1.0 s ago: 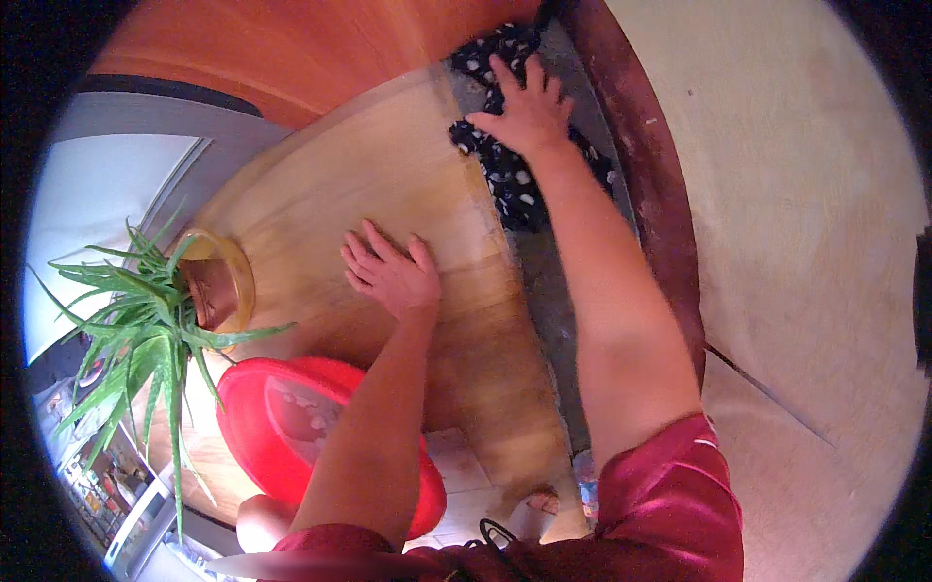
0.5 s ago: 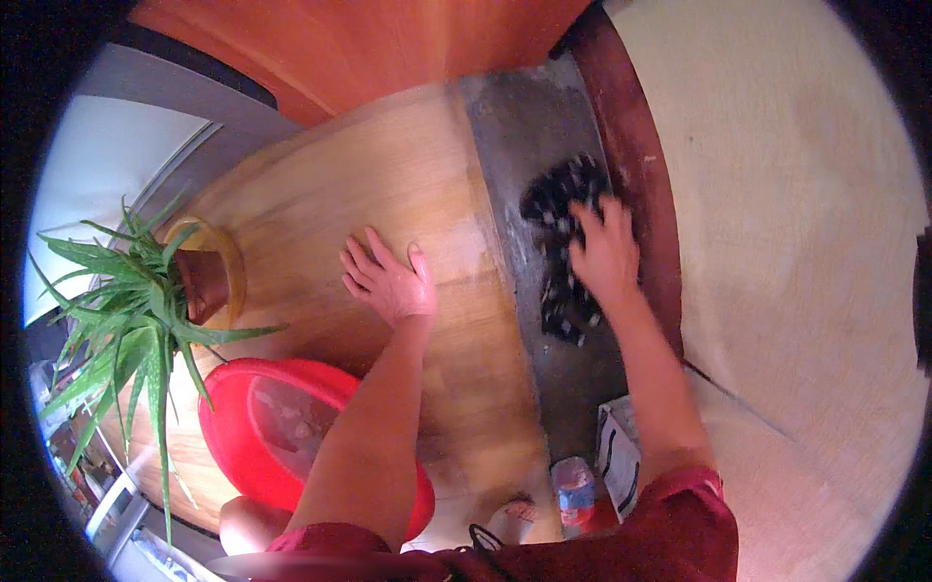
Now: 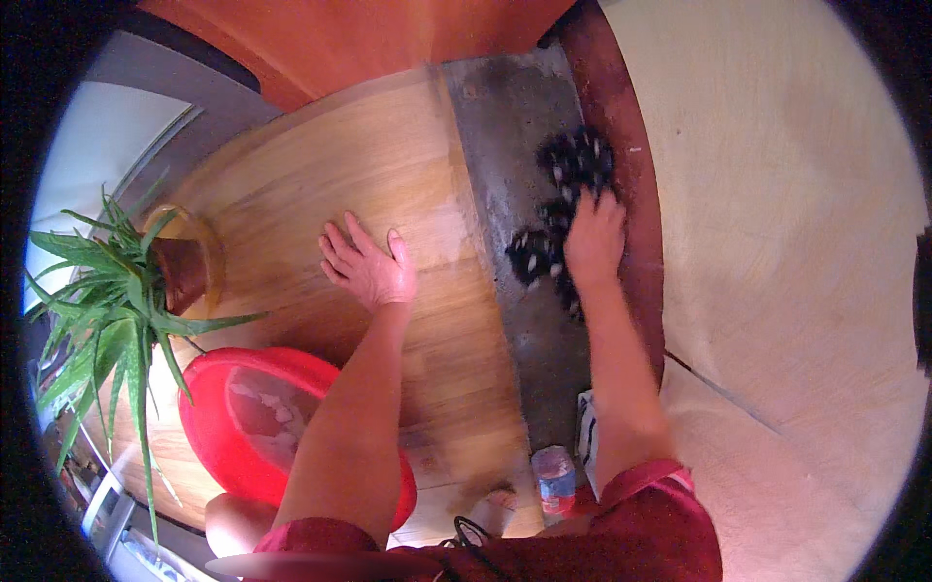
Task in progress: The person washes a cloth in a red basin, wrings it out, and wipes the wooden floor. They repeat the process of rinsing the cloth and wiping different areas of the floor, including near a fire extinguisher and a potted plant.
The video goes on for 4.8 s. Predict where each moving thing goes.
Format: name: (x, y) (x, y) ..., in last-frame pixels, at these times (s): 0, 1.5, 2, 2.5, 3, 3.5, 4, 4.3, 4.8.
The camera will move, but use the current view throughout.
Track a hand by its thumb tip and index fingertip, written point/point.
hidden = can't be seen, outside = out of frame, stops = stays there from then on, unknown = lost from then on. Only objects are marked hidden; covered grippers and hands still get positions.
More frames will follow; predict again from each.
black cloth with white spots: (562, 218) (490, 224) (494, 266) (496, 274) (512, 342) (516, 339) (446, 286) (430, 128) (391, 308)
left hand: (391, 232)/(344, 215) (390, 228)/(343, 211) (391, 233)/(344, 215) (391, 234)/(342, 218) (394, 213)/(342, 198) (305, 395)/(308, 384) (307, 348)/(267, 341) (312, 354)/(271, 343) (313, 355)/(270, 343)
right hand: (584, 216)/(588, 194) (488, 233)/(497, 196) (489, 266)/(504, 228) (490, 285)/(499, 244) (502, 360)/(518, 330) (512, 347)/(532, 317) (427, 312)/(449, 264) (428, 147)/(434, 104) (406, 334)/(379, 332)

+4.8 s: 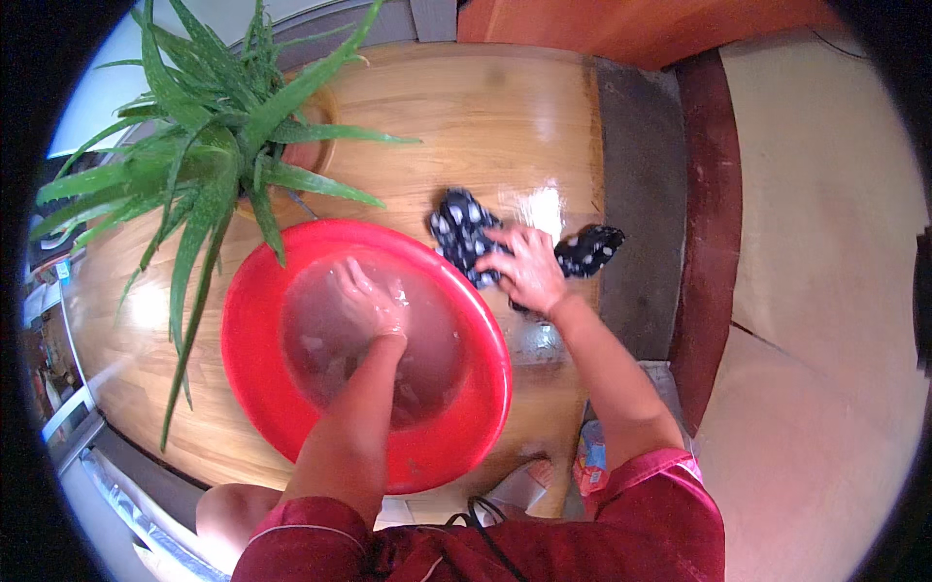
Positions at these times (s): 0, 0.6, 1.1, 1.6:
black cloth with white spots: (502, 247) (546, 403) (450, 431) (380, 372)
left hand: (393, 282)/(352, 257) (391, 330)/(382, 298) (425, 461)/(423, 415) (320, 365)/(316, 333)
right hand: (507, 276)/(488, 265) (557, 420)/(546, 407) (483, 425)/(475, 375) (503, 375)/(502, 356)

